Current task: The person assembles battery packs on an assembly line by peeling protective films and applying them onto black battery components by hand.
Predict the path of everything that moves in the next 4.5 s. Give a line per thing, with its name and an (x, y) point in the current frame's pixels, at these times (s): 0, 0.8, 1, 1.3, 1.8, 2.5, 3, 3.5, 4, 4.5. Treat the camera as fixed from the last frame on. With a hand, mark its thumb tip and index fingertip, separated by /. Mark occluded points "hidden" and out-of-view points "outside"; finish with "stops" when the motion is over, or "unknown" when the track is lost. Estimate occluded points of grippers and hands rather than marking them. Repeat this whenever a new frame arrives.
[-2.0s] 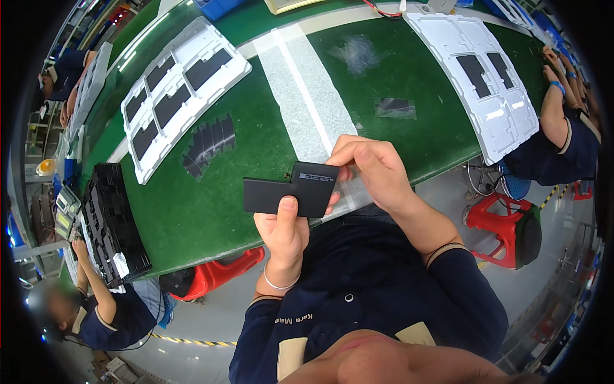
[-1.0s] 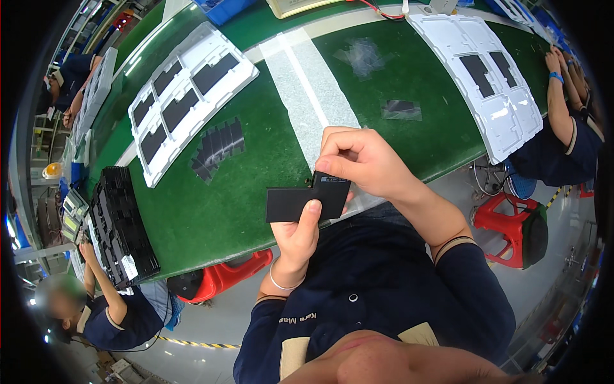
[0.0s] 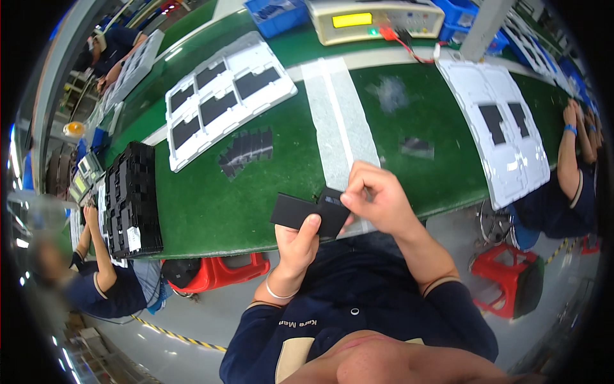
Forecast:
black L-shaped battery: (312, 213) (258, 64) (254, 52) (245, 53) stops
black adhesive film strip: (417, 148) (417, 148) (417, 148) (417, 148) (417, 148) (419, 152) (399, 140) (355, 109) (359, 116) (357, 105)
left hand: (315, 213)/(331, 207) (238, 54)/(236, 54) (250, 60)/(239, 58) (260, 70)/(243, 59) (287, 53)/(286, 47) (417, 144)/(413, 137) (391, 129)/(384, 129) (343, 96)/(339, 90) (345, 102)/(347, 101) (341, 100)/(343, 100)
right hand: (346, 198)/(352, 201) (340, 239)/(339, 235) (341, 239)/(339, 235) (338, 241)/(337, 236) (337, 235)/(338, 230) (332, 229)/(337, 224) (347, 221)/(353, 218) (351, 95)/(358, 95) (341, 101)/(349, 98) (348, 95)/(346, 92)

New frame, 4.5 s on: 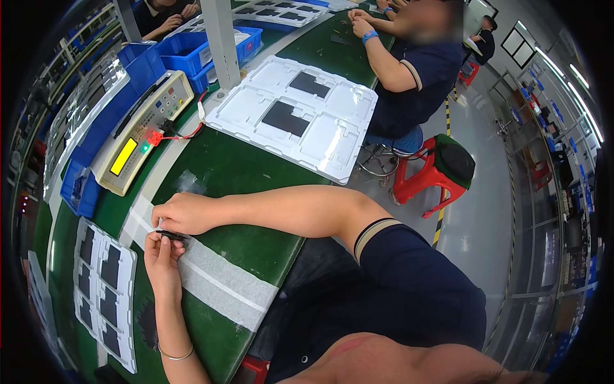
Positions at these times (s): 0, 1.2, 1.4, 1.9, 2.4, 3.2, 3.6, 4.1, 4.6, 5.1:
black adhesive film strip: (173, 235) (177, 234) (175, 234) (158, 259) (196, 272) (184, 276) (191, 272) (187, 278) (187, 279) (182, 287)
clear backing film: (160, 224) (163, 215) (173, 208) (196, 195) hidden hidden hidden hidden hidden hidden
left hand: (164, 236)/(166, 234) (169, 237)/(171, 234) (167, 238)/(167, 235) (162, 244)/(163, 245) (189, 268)/(184, 271) (190, 272)/(178, 256) (189, 275)/(181, 266) (190, 273)/(181, 268) (193, 267)/(184, 266) (144, 263)/(136, 242)
right hand: (164, 229)/(162, 226) (164, 221)/(162, 216) (167, 213)/(159, 204) (178, 184)/(176, 172) (174, 188)/(168, 179) (173, 196)/(169, 193) (171, 193)/(170, 192) (174, 201)/(172, 199) (175, 200)/(173, 200) (175, 214)/(171, 215)

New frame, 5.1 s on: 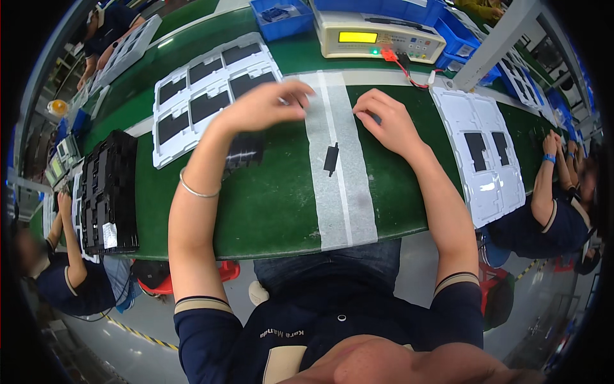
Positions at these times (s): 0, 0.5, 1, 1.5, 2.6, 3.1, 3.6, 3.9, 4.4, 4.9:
black L-shaped battery: (204, 69) (204, 70) (200, 67) (321, 124) (342, 172) (347, 160) (327, 168) (329, 167) (327, 177) (327, 173)
left hand: (301, 111)/(309, 93) (197, 81)/(193, 62) (193, 69)/(186, 57) (308, 105)/(307, 97) (344, 155)/(329, 176) (343, 142)/(337, 167) (320, 139)/(322, 158) (321, 139)/(320, 160) (319, 149)/(314, 170) (318, 145)/(314, 165)
right hand: (364, 113)/(361, 110) (337, 146)/(337, 142) (333, 163)/(331, 161) (344, 126)/(349, 95) (347, 138)/(347, 141) (374, 108)/(362, 119) (333, 138)/(336, 145) (332, 136)/(334, 141) (330, 147)/(332, 148) (326, 138)/(329, 143)

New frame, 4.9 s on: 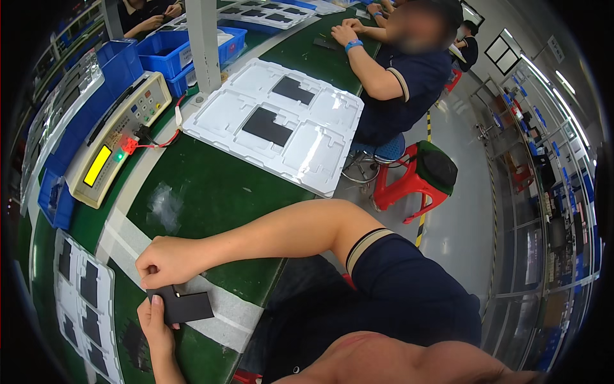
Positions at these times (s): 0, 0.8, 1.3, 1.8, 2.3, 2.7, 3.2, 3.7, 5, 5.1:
black L-shaped battery: (178, 305) (182, 306) (182, 304) (168, 294) (165, 288) (164, 286) (164, 287) (168, 287) (175, 304) (165, 290)
left hand: (152, 293)/(170, 303) (158, 294)/(174, 309) (158, 294)/(175, 305) (142, 288)/(163, 292) (146, 288)/(164, 287) (144, 288)/(162, 285) (145, 288)/(163, 286) (148, 287)/(170, 290) (150, 305)/(171, 297) (146, 296)/(163, 288)
right hand: (148, 286)/(155, 282) (154, 290)/(159, 282) (153, 292)/(158, 283) (145, 277)/(153, 271) (145, 274)/(152, 269) (141, 276)/(149, 270) (145, 276)/(153, 270) (148, 274)/(154, 269) (156, 294)/(128, 282) (141, 273)/(121, 261)

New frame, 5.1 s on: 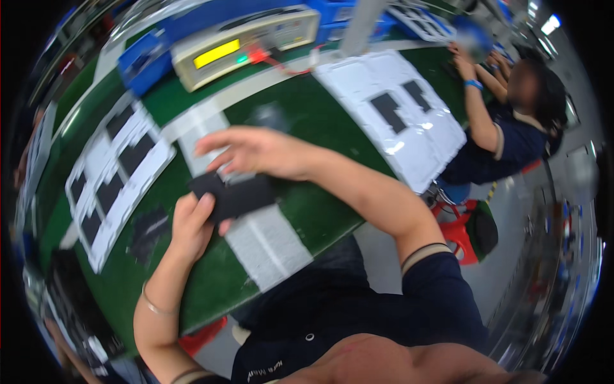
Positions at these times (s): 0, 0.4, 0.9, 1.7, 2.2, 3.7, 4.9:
right hand: (230, 165)/(205, 146) (233, 181)/(212, 153) (231, 168)/(220, 159) (219, 171)/(221, 169) (219, 171)/(228, 171) (217, 175)/(222, 173) (219, 175)/(228, 178)

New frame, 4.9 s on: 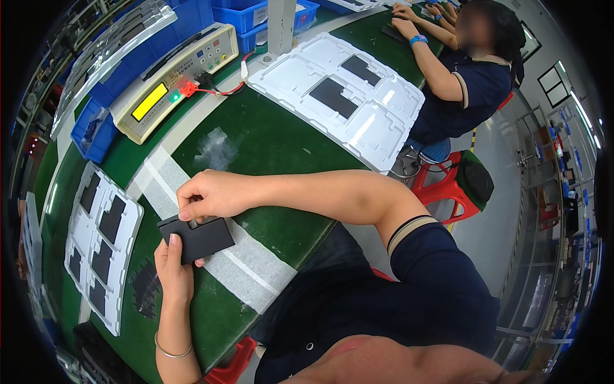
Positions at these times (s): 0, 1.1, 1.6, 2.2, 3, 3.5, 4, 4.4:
black L-shaped battery: (196, 239) (205, 263) (203, 259) (226, 254) (199, 229) (190, 233) (188, 235) (180, 231)
left hand: (170, 231)/(189, 229) (174, 249)/(197, 246) (179, 246)/(198, 245) (211, 241)/(225, 250) (188, 233)/(207, 231) (179, 239)/(194, 228) (175, 239)/(190, 228) (168, 237)/(181, 225)
right hand: (182, 219)/(192, 218) (202, 249)/(159, 225) (187, 238)/(171, 224) (195, 224)/(214, 225) (192, 210)/(174, 203) (192, 228)/(169, 217) (191, 231)/(170, 219) (187, 227)/(164, 198)

